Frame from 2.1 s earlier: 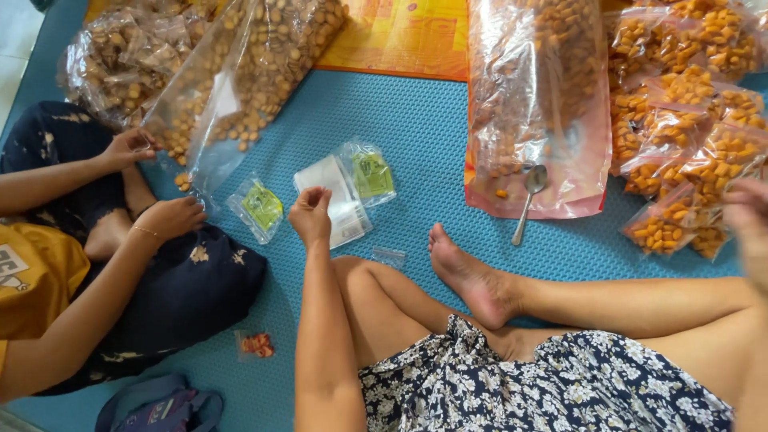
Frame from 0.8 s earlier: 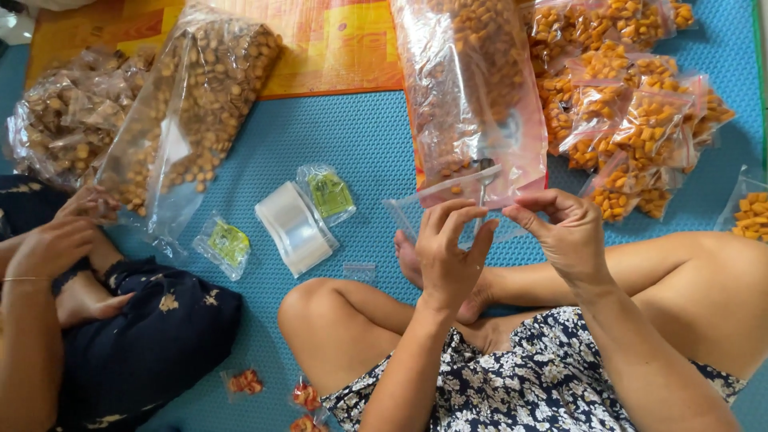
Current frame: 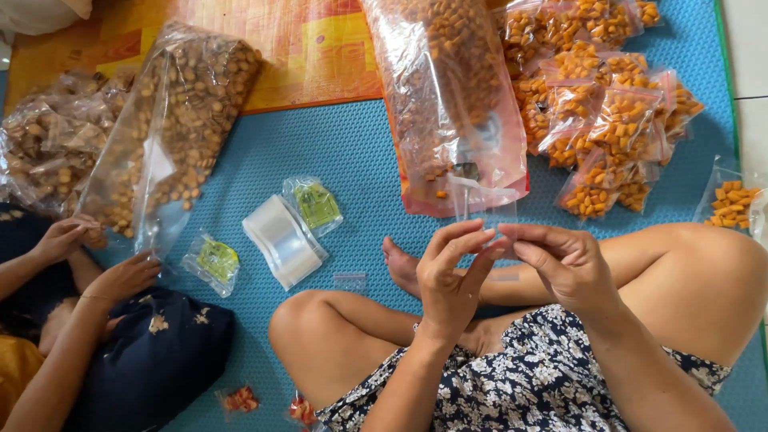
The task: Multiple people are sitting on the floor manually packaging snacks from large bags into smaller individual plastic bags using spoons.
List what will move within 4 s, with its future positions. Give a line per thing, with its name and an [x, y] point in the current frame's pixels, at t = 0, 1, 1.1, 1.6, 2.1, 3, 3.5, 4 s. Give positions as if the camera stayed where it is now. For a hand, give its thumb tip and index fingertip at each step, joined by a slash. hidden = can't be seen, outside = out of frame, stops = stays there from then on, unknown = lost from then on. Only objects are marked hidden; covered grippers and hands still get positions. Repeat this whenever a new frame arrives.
small clear zip bag: [482, 218] [543, 206] [545, 204] [475, 201] [459, 214] [479, 225] [477, 230] [467, 237]
left hand: [498, 245]/[492, 228] [436, 234]/[430, 206] [444, 239]/[433, 204] [473, 248]/[442, 216] [488, 254]/[461, 246] [495, 254]/[493, 231] [483, 254]/[491, 234] [490, 271]/[482, 251]
right hand: [521, 251]/[512, 231] [612, 214]/[612, 196] [615, 209]/[619, 190] [482, 251]/[485, 231] [486, 252]/[484, 246] [502, 259]/[508, 246] [502, 267]/[504, 251] [490, 287]/[502, 263]

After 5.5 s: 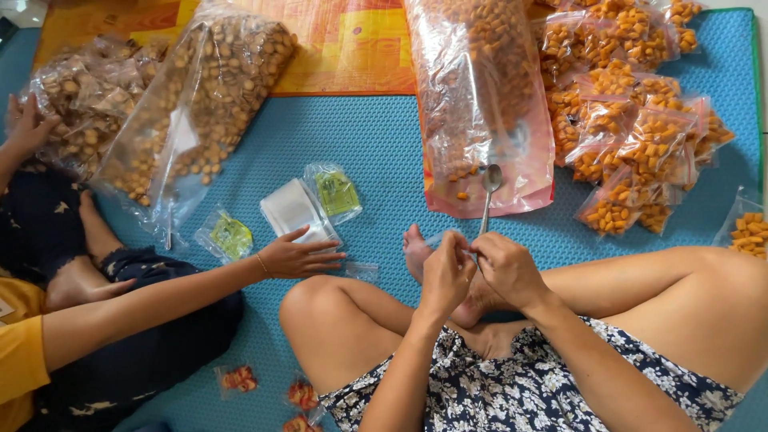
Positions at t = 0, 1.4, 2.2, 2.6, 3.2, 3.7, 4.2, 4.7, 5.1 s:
small clear zip bag: [454, 244] [433, 214] [422, 211] [410, 219] [439, 234] [449, 281] [444, 276] [439, 256] [406, 223]
left hand: [469, 257]/[463, 249] [457, 239]/[452, 242] [451, 214]/[436, 230] [456, 253]/[459, 177] [461, 254]/[460, 207] [463, 295]/[488, 267] [465, 298]/[485, 255] [470, 280]/[475, 223] [441, 233]/[426, 191]
right hand: [478, 251]/[470, 250] [465, 240]/[460, 227] [465, 221]/[452, 220] [468, 225]/[449, 226] [472, 240]/[469, 236] [479, 293]/[485, 290] [482, 267]/[453, 254] [473, 270]/[447, 249] [487, 211]/[478, 194]

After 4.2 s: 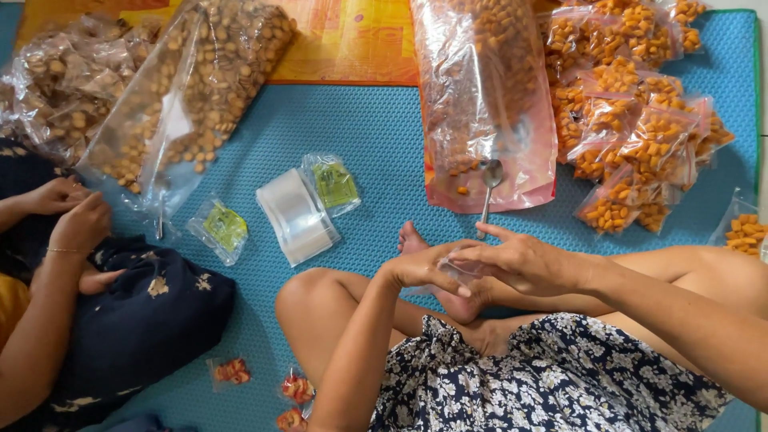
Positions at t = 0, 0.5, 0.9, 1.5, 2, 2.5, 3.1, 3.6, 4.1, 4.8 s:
small clear zip bag: [446, 274] [442, 252] [408, 217] [403, 214] [393, 221] [395, 213] stops
metal spoon: [487, 197] [487, 197] [487, 197] [495, 199] [503, 167] [484, 189] [479, 197] [492, 179] [483, 161] [494, 189]
left hand: [467, 296]/[487, 252] [473, 278]/[479, 220] [443, 229]/[430, 186] [438, 212]/[409, 176] [441, 211]/[413, 178] [447, 217]/[415, 179] [451, 220]/[417, 178] [446, 212]/[410, 175] [448, 212]/[410, 174] [450, 219]/[419, 181]
right hand: [486, 266]/[457, 252] [476, 268]/[451, 247] [491, 208]/[483, 190] [494, 220]/[501, 219] [504, 189]/[505, 175] [497, 194]/[492, 187] [509, 208]/[497, 201] [520, 205]/[506, 189] [491, 178]/[485, 175] [519, 203]/[508, 190]

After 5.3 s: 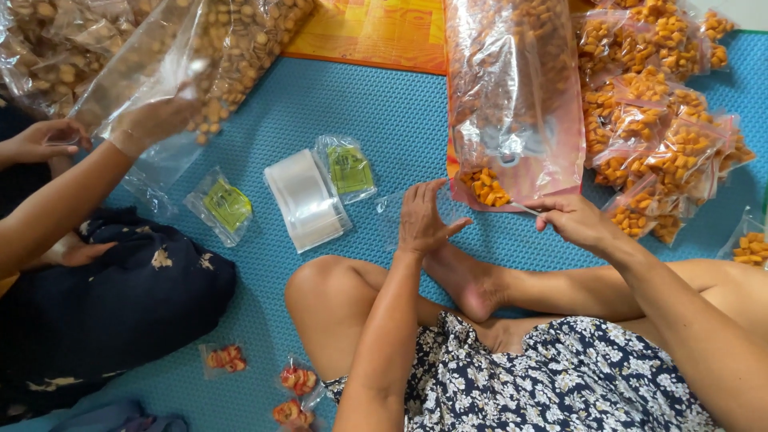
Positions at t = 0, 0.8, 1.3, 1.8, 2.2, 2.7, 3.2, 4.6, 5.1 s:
small clear zip bag: [416, 210] [414, 208] [415, 205] [416, 207] [414, 204] [410, 207] [414, 213] [437, 219] [488, 226]
metal spoon: [518, 205] [527, 195] [499, 208] [491, 204] [508, 190] [518, 187] stops
left hand: [472, 221]/[446, 179] [466, 213]/[434, 175] [468, 219]/[437, 177] [469, 221]/[437, 177] [465, 212]/[427, 171] [462, 220]/[423, 174] [467, 227]/[432, 179] [492, 239]/[457, 182] [516, 245]/[470, 183]
right hand: [545, 215]/[524, 205] [544, 214]/[531, 204] [518, 222]/[508, 209] [518, 225]/[502, 209] [526, 218]/[514, 195] [482, 227]/[484, 220] [452, 198]/[449, 193] [473, 209]/[469, 194] [519, 212]/[520, 203]

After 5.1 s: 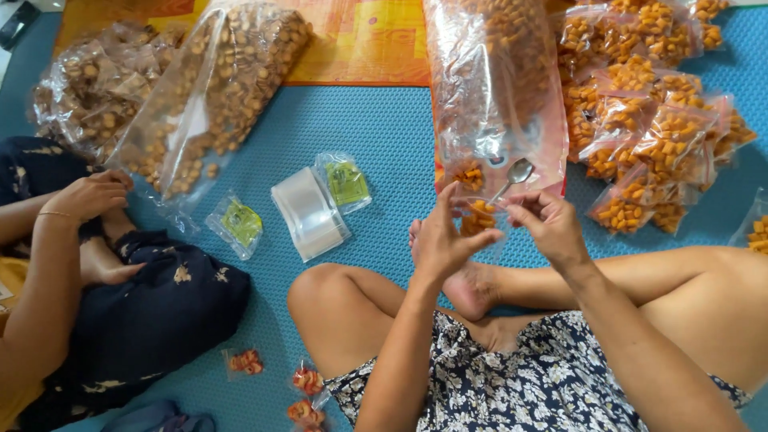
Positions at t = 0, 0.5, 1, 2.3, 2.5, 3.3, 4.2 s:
small clear zip bag: [478, 223] [494, 226] [504, 243] [505, 240] [505, 241] [509, 253] [502, 253]
left hand: [504, 239]/[456, 183] [474, 208]/[482, 194] [480, 206]/[492, 197] [496, 218]/[506, 202] [481, 209]/[490, 194] [496, 222]/[494, 212] [484, 211]/[480, 195]
right hand: [509, 207]/[511, 199] [535, 208]/[539, 202] [522, 218]/[527, 202] [514, 252]/[508, 235] [542, 225]/[537, 198] [541, 230]/[548, 237] [517, 213]/[514, 217]

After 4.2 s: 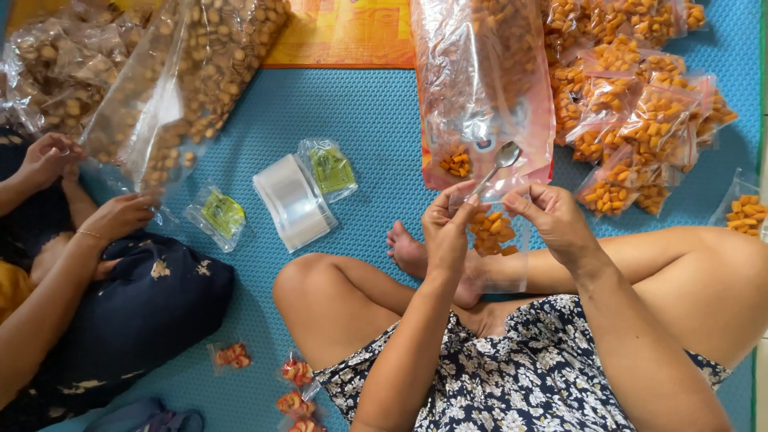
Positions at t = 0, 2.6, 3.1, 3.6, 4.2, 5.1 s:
small clear zip bag: hidden [295, 196] [280, 180] [237, 169] [471, 234] [500, 224]
left hand: [476, 198]/[471, 182] [311, 209]/[280, 197] [276, 193]/[269, 197] [234, 191]/[229, 178] [440, 224]/[454, 219] [438, 227]/[441, 221]

